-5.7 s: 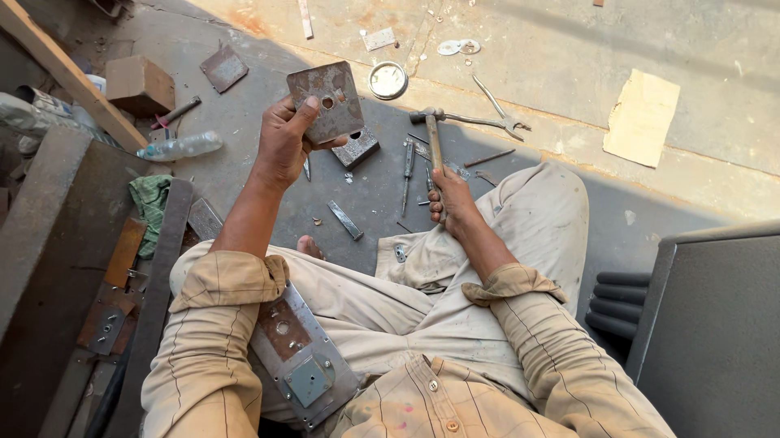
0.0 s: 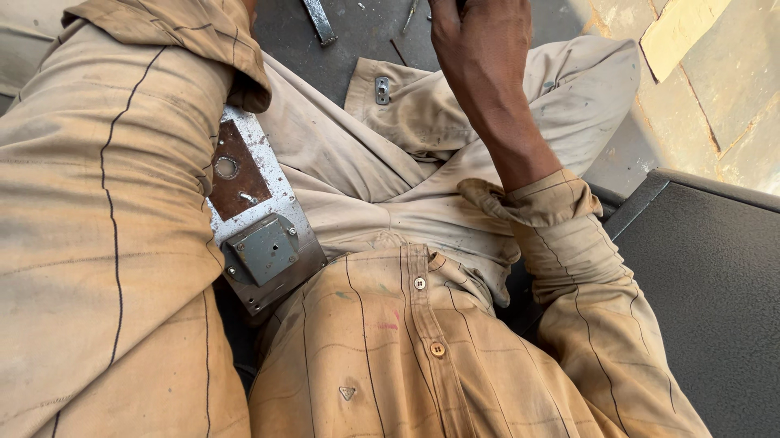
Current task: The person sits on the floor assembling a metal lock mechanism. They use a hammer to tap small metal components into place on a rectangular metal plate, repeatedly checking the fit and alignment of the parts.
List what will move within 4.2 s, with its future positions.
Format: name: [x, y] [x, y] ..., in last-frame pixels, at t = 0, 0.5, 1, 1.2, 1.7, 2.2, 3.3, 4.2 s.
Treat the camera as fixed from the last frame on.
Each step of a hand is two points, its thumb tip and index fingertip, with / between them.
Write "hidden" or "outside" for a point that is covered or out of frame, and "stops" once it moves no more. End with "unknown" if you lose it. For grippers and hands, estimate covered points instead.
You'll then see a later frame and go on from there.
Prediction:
wooden-handled hammer: hidden [466, 68] outside stops
rectangular metal plate with lock mechanism: [253, 213] [253, 213] [244, 191] [257, 187] outside outside outside outside
teal paint can of small hardware: hidden [22, 285] [22, 285] [22, 285] [22, 285] [22, 285] [27, 270] outside
right hand: outside/[456, 26] outside/[451, 12] [266, 182]/[260, 148] [276, 143]/[275, 137] outside outside [87, 186]/outside [266, 275]/[199, 291]

